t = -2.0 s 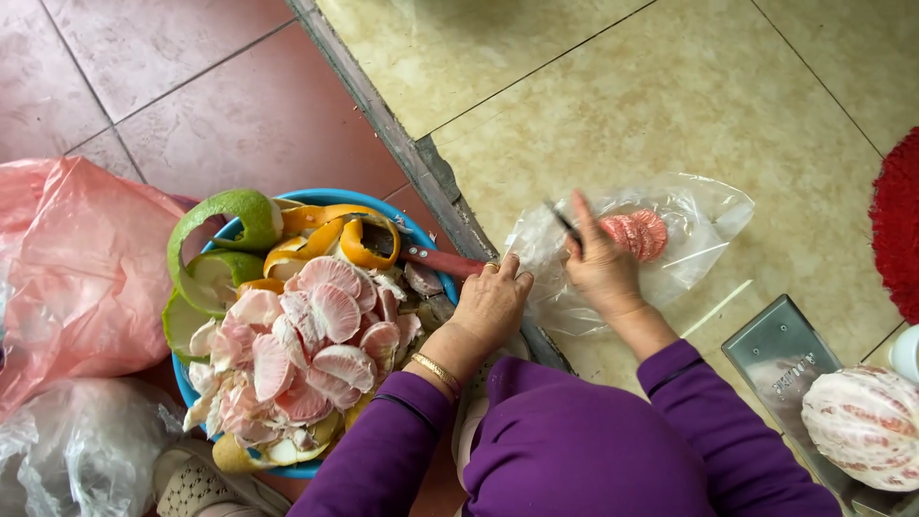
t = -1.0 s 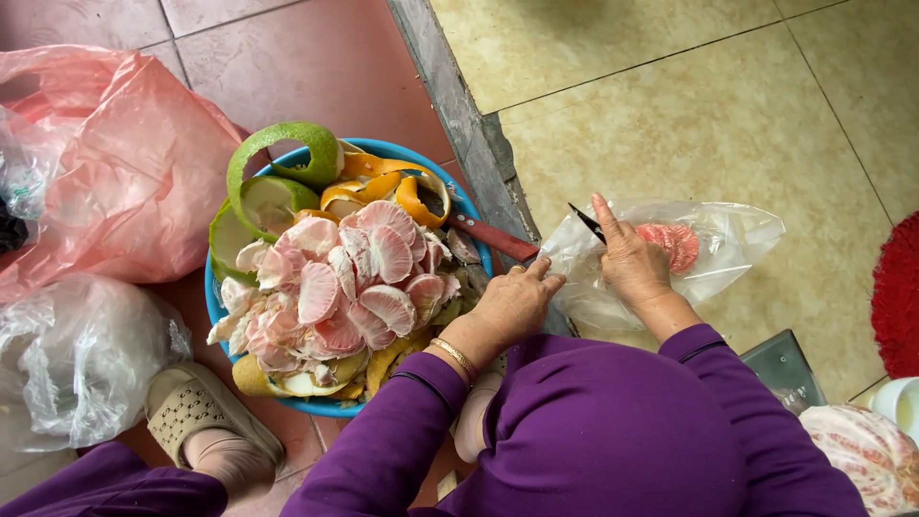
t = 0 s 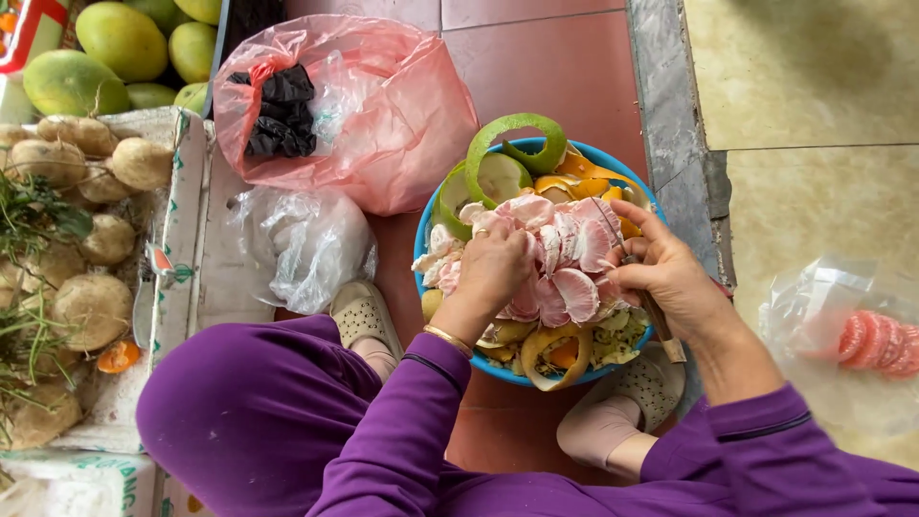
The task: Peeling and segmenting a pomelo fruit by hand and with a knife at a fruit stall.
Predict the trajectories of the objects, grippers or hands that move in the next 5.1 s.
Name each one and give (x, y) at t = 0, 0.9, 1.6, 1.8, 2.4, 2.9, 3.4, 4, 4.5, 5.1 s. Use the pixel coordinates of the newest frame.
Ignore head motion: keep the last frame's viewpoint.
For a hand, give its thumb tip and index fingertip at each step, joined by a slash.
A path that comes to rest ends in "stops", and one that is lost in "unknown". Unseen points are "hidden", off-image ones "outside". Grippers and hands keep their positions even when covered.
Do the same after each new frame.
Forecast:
small dark paring knife: (636, 276) (557, 357) (549, 310) (546, 304) (562, 310) (582, 304) (597, 277) (583, 270) (551, 281) (571, 276)
pink pomelo segment: (514, 244) (524, 267) (532, 276) (536, 288) (535, 295) (534, 296) (533, 293) (500, 270) (506, 270) (522, 268)
left hand: (531, 259)/(520, 240) (508, 234)/(513, 238) (511, 239)/(518, 254) (520, 245)/(522, 259) (524, 247)/(523, 270) (531, 263)/(543, 257) (530, 270)/(545, 281) (478, 236)/(495, 260) (481, 237)/(498, 242) (490, 240)/(523, 241)
right hand: (613, 270)/(616, 199) (549, 326)/(547, 290) (541, 322)/(544, 289) (536, 317)/(545, 286) (548, 324)/(558, 272) (593, 288)/(561, 277) (603, 259)/(574, 247) (550, 275)/(561, 270) (514, 284)/(522, 289) (539, 282)/(544, 275)

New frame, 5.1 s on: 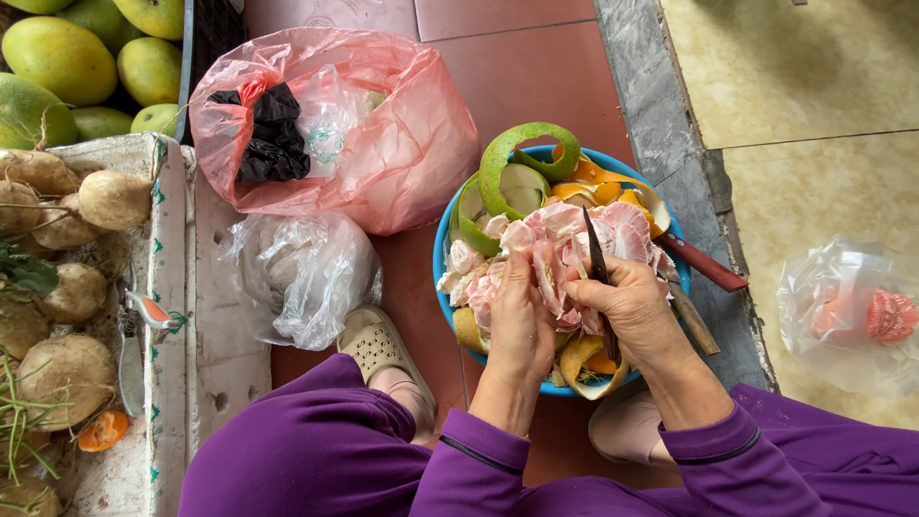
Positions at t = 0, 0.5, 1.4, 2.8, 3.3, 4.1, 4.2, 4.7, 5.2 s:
small dark paring knife: (600, 277) (624, 266) (632, 273) (574, 264) (622, 264) (608, 255) (609, 255) (622, 242) (630, 241)
pink pomelo segment: (549, 276) (574, 262) (574, 273) (509, 277) (519, 275) (545, 264) (545, 263) (556, 267) (561, 275)
left hand: (514, 250)/(544, 247) (593, 275)/(568, 232) (554, 263)/(574, 250) (499, 255)/(502, 246) (522, 252)/(496, 245) (529, 248)/(512, 258) (530, 248)/(512, 259) (534, 246)/(544, 244) (551, 255)/(559, 248)
right hand: (567, 288)/(570, 280) (587, 272)/(587, 269) (602, 278)/(601, 284) (546, 285)/(565, 240) (578, 262)/(580, 229) (568, 256)/(566, 250) (567, 257)/(565, 254) (588, 257)/(587, 247) (593, 254)/(593, 245)

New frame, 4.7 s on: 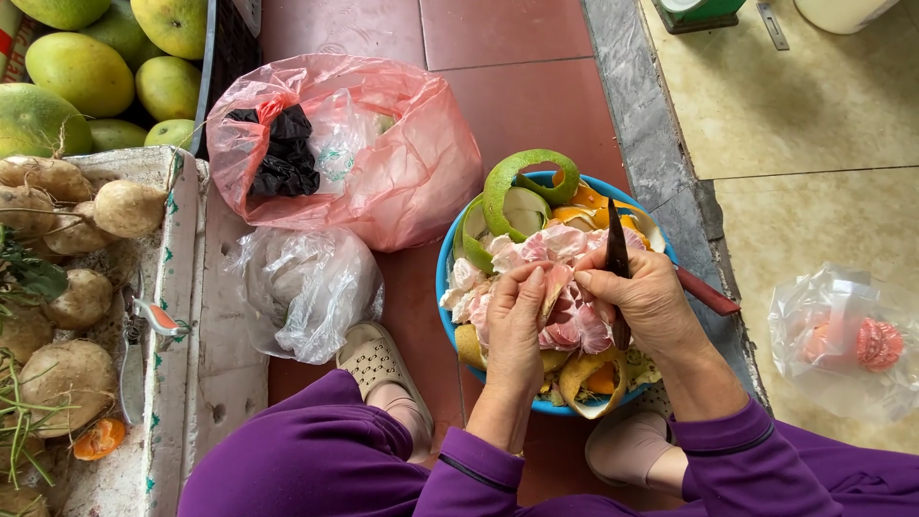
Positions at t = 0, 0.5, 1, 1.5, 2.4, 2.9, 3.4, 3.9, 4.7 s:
small dark paring knife: (617, 267) (625, 267) (601, 279) (608, 308) (628, 278) (577, 284) (591, 288) (584, 293) (590, 297)
pink pomelo segment: (554, 290) (558, 297) (561, 288) (525, 288) (533, 296) (534, 290) (540, 303) stops
left hand: (534, 269)/(542, 267) (550, 277)/(556, 272) (554, 280)/(558, 264) (498, 262)/(519, 251) (514, 265)/(527, 257) (503, 274)/(523, 251) (526, 276)/(527, 275) (518, 281)/(520, 278) (526, 279)/(527, 277)
right hand: (586, 280)/(584, 271) (590, 278)/(590, 269) (564, 284)/(572, 285) (592, 285)/(581, 299) (578, 274)/(602, 251) (536, 289)/(546, 281) (545, 298)/(548, 290) (546, 301)/(549, 297) (557, 296)/(556, 298)

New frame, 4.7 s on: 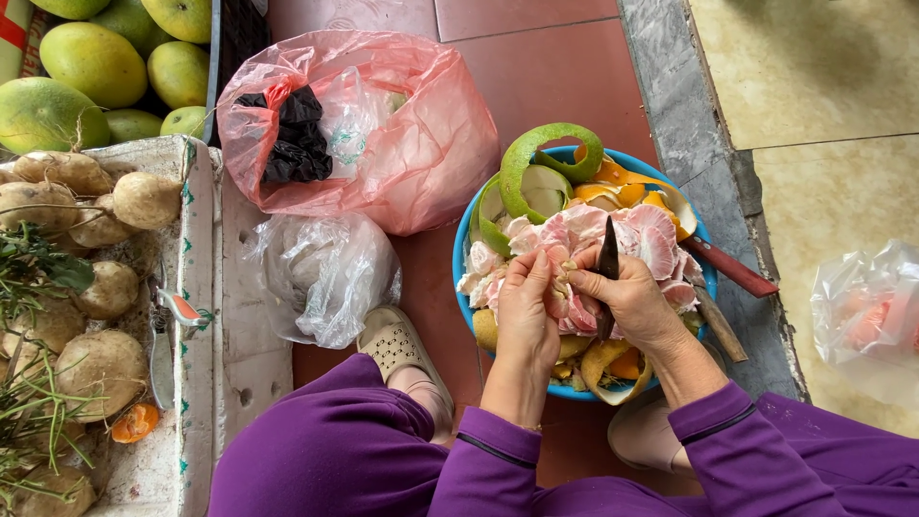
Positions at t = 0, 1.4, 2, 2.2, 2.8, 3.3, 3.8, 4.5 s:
small dark paring knife: (607, 273) (595, 278) (589, 278) (592, 280) (603, 287) (598, 287) (615, 293) (588, 293)
pink pomelo segment: (554, 277) (545, 271) (545, 265) (549, 268) (553, 267) (549, 270) (534, 276) (536, 281)
left hand: (540, 255)/(542, 253) (525, 255)/(528, 250) (523, 249)/(529, 240) (528, 251)/(534, 242) (533, 246)/(544, 234) (535, 248)/(545, 236) (497, 245)/(526, 231) (506, 250)/(552, 240)
right hand: (572, 273)/(572, 274) (557, 281)/(558, 278) (552, 290)/(554, 282) (557, 289)/(559, 285) (563, 302)/(563, 291) (562, 307)/(566, 306) (575, 295)/(573, 286) (534, 306)/(554, 279)

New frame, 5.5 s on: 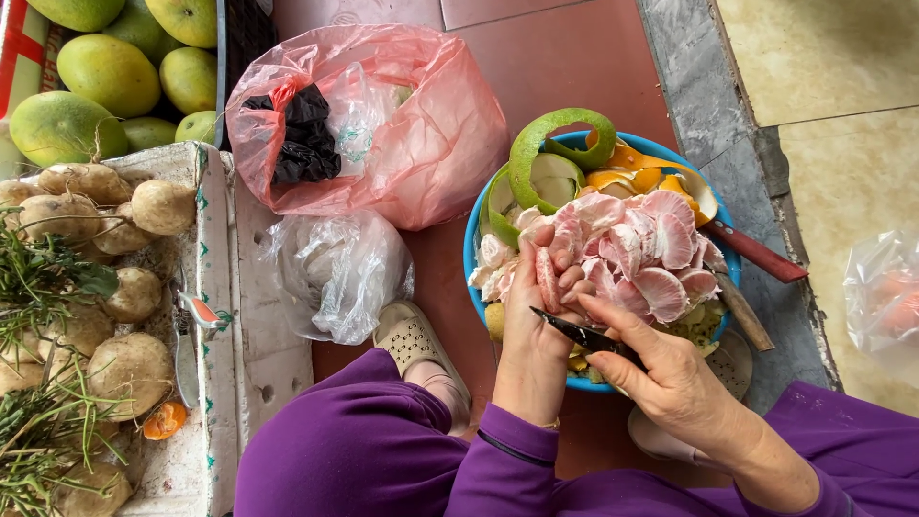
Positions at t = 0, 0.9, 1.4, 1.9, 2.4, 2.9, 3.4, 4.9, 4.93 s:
small dark paring knife: (600, 342) (592, 327) (604, 303) (593, 318) (651, 293) (582, 288) (583, 275) (629, 274) (631, 273)
pink pomelo segment: (547, 279) (564, 280) (567, 283) (556, 274) (560, 274) (551, 251) (553, 253) (589, 266) (591, 266)
left hand: (521, 240)/(545, 232) (541, 246)/(563, 250) (542, 237)/(565, 246) (524, 239)/(552, 240) (526, 232)/(548, 233) (514, 215)/(538, 215) (520, 216)/(537, 215) (564, 231)/(585, 217) (569, 231)/(588, 217)
right hand: (600, 365)/(585, 302) (603, 352)/(579, 305) (621, 325)/(592, 285) (595, 344)/(576, 290) (630, 275)/(611, 243) (581, 301)/(569, 257) (573, 285)/(565, 258) (635, 271)/(618, 246) (638, 269)/(622, 245)

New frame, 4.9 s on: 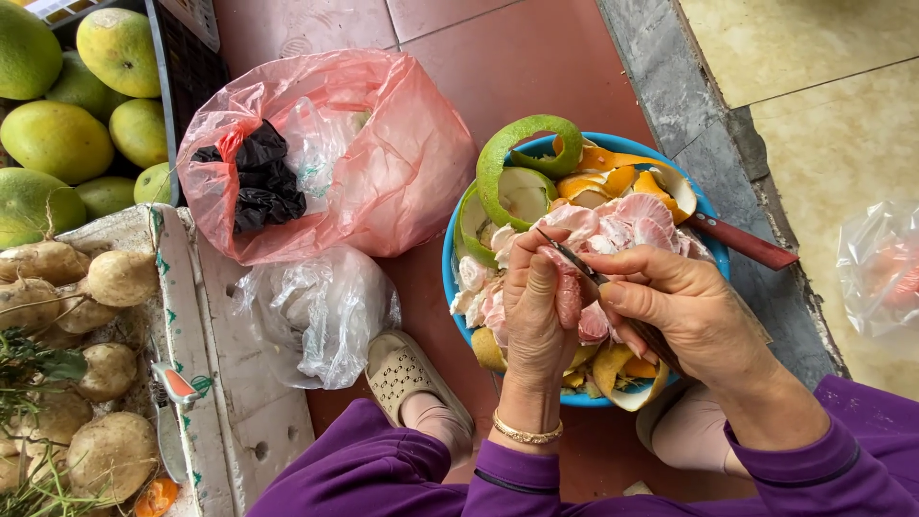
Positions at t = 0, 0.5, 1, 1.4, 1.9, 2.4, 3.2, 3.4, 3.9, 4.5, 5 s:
small dark paring knife: (609, 294) (724, 291) (611, 327) (681, 310) (650, 316) (653, 290) outside outside outside (918, 320) (865, 294)
pink pomelo segment: (566, 290) (554, 299) (563, 306) (564, 302) (495, 294) (572, 302) outside outside outside (870, 292) (822, 286)
left hand: (537, 256)/(559, 235) (526, 261)/(548, 234) (537, 278)/(551, 224) (539, 271)/(561, 225) (456, 261)/(480, 209) (534, 280)/(525, 216) outside outside outside (817, 267)/(810, 196) (801, 271)/(781, 206)
right hand: (616, 289)/(597, 263) (715, 261)/(701, 226) (609, 326)/(574, 277) (663, 269)/(639, 228) (626, 260)/(599, 211) (594, 314)/(607, 266) outside outside outside (872, 282)/(881, 262) (820, 275)/(835, 257)

